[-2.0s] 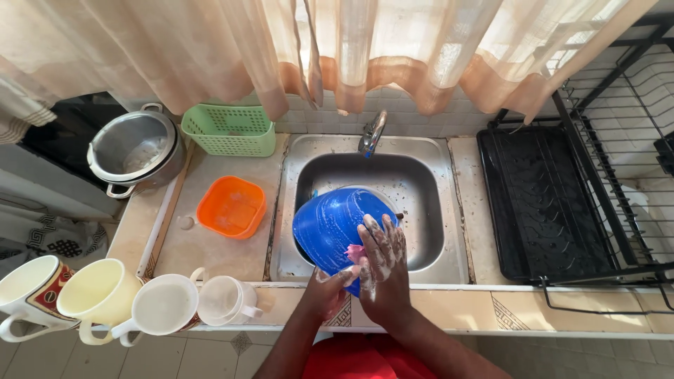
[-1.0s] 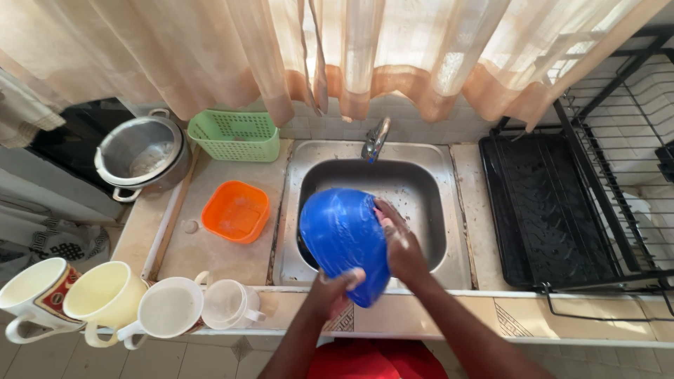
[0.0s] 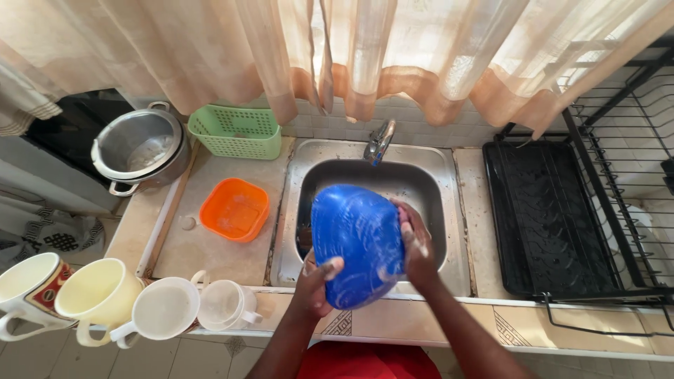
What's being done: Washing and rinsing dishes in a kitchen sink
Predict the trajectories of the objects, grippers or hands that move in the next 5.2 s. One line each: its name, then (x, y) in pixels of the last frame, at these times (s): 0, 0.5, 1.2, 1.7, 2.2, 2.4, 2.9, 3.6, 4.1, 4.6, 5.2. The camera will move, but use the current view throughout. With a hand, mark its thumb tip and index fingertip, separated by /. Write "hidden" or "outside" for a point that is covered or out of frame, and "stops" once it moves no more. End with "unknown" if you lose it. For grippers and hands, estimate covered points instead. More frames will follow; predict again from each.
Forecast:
large blue plastic bowl: (357, 244) (358, 218) (362, 240) (374, 257) (397, 285) (392, 288) (389, 252) (417, 229) (407, 253) (381, 234) (385, 221)
pink sponge cloth: (401, 214) (361, 231) hidden hidden hidden (355, 231) hidden hidden hidden hidden hidden
left hand: (342, 264)/(349, 229) (360, 242)/(351, 233) (352, 271)/(350, 242) (343, 265)/(351, 238) (379, 267)/(379, 246) (376, 268)/(372, 252) (361, 267)/(366, 232) (327, 246)/(370, 239) (356, 281)/(368, 257) (361, 253)/(358, 242) (353, 269)/(335, 248)
right hand: (404, 222)/(391, 203) (365, 243)/(362, 214) (379, 184)/(360, 182) (409, 204)/(398, 223) (369, 219)/(370, 217) (354, 240)/(351, 225) (414, 208)/(399, 202) (415, 214)/(401, 207) (422, 241)/(408, 233) (415, 223)/(396, 214) (422, 260)/(428, 238)

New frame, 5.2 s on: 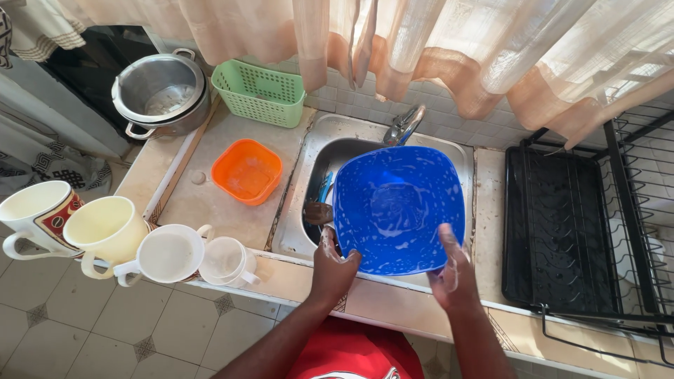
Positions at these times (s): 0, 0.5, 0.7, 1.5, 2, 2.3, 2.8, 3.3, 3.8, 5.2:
large blue plastic bowl: (399, 211) (395, 235) (394, 236) (396, 234) (395, 233) (392, 230) (389, 228) (372, 216) (382, 219) (396, 206)
pink sponge cloth: hidden (467, 261) (478, 236) (366, 258) (358, 249) (370, 223) (354, 223) (361, 270) (407, 275) hidden
left hand: (358, 253)/(343, 229) (348, 276)/(349, 253) (354, 275)/(349, 250) (358, 280)/(353, 242) (353, 268)/(344, 222) (351, 278)/(343, 227) (353, 276)/(344, 218) (340, 267)/(332, 248) (335, 255)/(341, 236) (382, 241)/(381, 232)
right hand: (429, 256)/(441, 234) (437, 266)/(452, 265) (473, 258)/(462, 217) (380, 278)/(371, 275) (371, 270)/(354, 248) (386, 246)/(374, 226) (364, 252)/(350, 228) (362, 284)/(371, 279) (426, 272)/(405, 262) (376, 221)/(370, 204)

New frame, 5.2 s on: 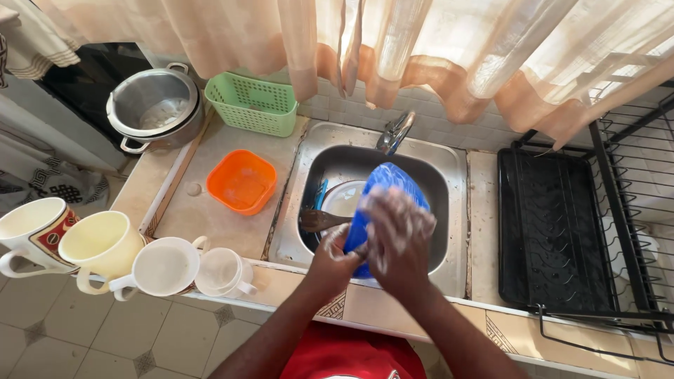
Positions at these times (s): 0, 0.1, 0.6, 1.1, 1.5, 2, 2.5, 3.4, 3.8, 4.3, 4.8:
large blue plastic bowl: (388, 211) (378, 223) (385, 230) (390, 199) (367, 182) (313, 185) (310, 185) (353, 205) (344, 220) (356, 236) (358, 239)
pink sponge cloth: hidden hidden hidden hidden hidden (340, 260) hidden hidden (389, 196) (340, 242) (344, 232)
left hand: (376, 246)/(374, 237) (388, 253)/(384, 245) (378, 254)/(380, 238) (375, 257)/(374, 248) (370, 263)/(371, 245) (337, 251)/(342, 241) (320, 252)/(337, 235) (325, 246)/(318, 217) (321, 255)/(324, 250) (336, 293)/(309, 245) (339, 295)/(307, 244)
right hand: (368, 226)/(362, 209) (392, 204)/(387, 168) (386, 172)/(369, 171) (386, 206)/(367, 202) (371, 232)/(373, 226) (372, 211)/(337, 195) (346, 220)/(347, 183) (383, 216)/(391, 228) (389, 200)/(380, 196) (347, 240)/(340, 245) (351, 233)/(343, 232)

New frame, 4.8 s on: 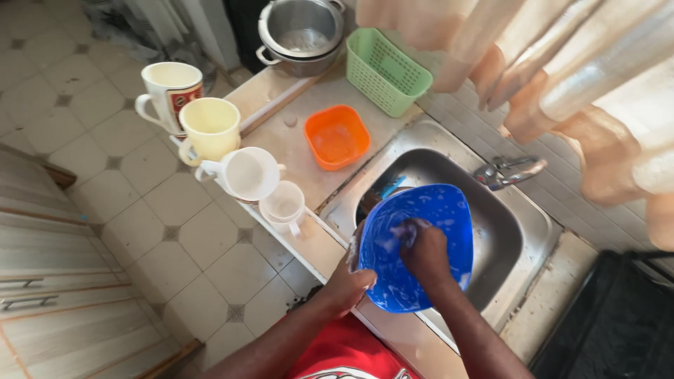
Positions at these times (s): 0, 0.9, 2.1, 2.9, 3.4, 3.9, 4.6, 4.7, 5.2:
large blue plastic bowl: (416, 246) (410, 231) (415, 217) (448, 233) (421, 217) (438, 218) (448, 224) (449, 221) (415, 248)
pink sponge cloth: (403, 232) (369, 235) (395, 260) (420, 235) (420, 265) (403, 234) (422, 236) (408, 249) (454, 268)
left hand: (370, 284)/(366, 222) (361, 267)/(366, 232) (377, 255)/(383, 256) (380, 222)/(387, 230) (368, 204)/(367, 209) (383, 243)/(400, 245) (392, 226)/(405, 234) (386, 217)/(409, 236) (389, 217)/(390, 191)
right hand: (409, 236)/(402, 230) (368, 237)/(365, 240) (418, 284)/(392, 274) (414, 284)/(393, 239) (430, 289)/(405, 278) (409, 281)/(382, 235) (408, 272)/(398, 229) (408, 291)/(388, 244) (447, 282)/(437, 257)

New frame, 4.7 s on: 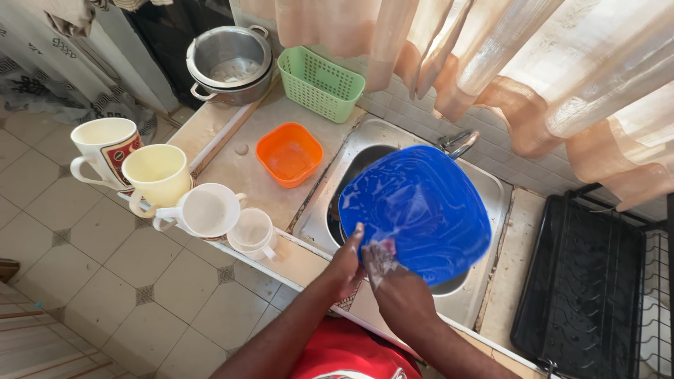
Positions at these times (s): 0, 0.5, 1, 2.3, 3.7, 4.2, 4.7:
large blue plastic bowl: (415, 213) (390, 247) (423, 250) (405, 235) (390, 184) (383, 184) (391, 190)
pink sponge cloth: (385, 248) (429, 255) (475, 191) hidden hidden hidden hidden
left hand: (358, 225)/(384, 236) (358, 225)/(355, 199) (384, 243)/(373, 251) (361, 226)/(361, 244) (372, 242)/(382, 234) (356, 206)/(349, 188) (323, 185)/(307, 175)
right hand: (396, 288)/(366, 249) (426, 270)/(412, 249) (458, 196)/(464, 191) (438, 185)/(428, 179) (413, 218)/(407, 201) (398, 225)/(398, 212) (410, 224)/(420, 207)

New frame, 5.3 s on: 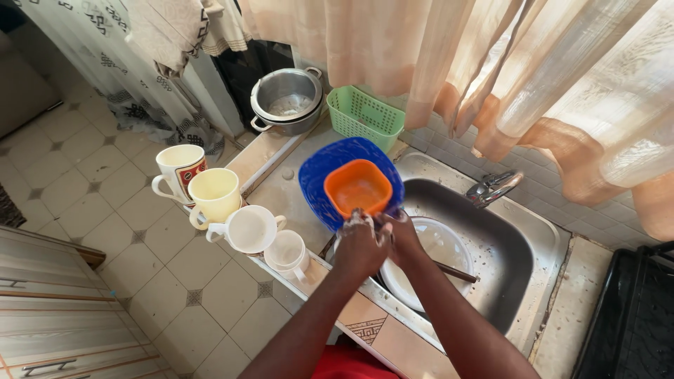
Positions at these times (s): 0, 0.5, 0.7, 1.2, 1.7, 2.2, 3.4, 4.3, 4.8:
large blue plastic bowl: (350, 184) (330, 163) stops
pink sponge cloth: hidden (391, 227) (421, 256) (497, 325) (492, 329) (508, 326) (445, 226) (431, 244) (436, 249)
small orange plastic bowl: (358, 189) (330, 168) stops
wooden spoon: (447, 270) (447, 270) (447, 270) (447, 270) (417, 253) (417, 255) (399, 268) (404, 287) (401, 290)
left hand: (393, 228)/(368, 220) (380, 225)/(361, 229) (374, 229)/(366, 209) (388, 231)/(386, 220) (437, 287)/(433, 252) (430, 275)/(431, 267) (399, 268)/(403, 256) (406, 290)/(416, 275) (406, 291)/(420, 278)
right hand: (376, 216)/(379, 205) (399, 226)/(400, 224) (432, 251)/(432, 251) (499, 321)/(510, 322) (497, 332)/(510, 334) (521, 335)/(524, 323) (440, 235)/(442, 230) (427, 252)/(431, 252) (427, 254)/(436, 253)

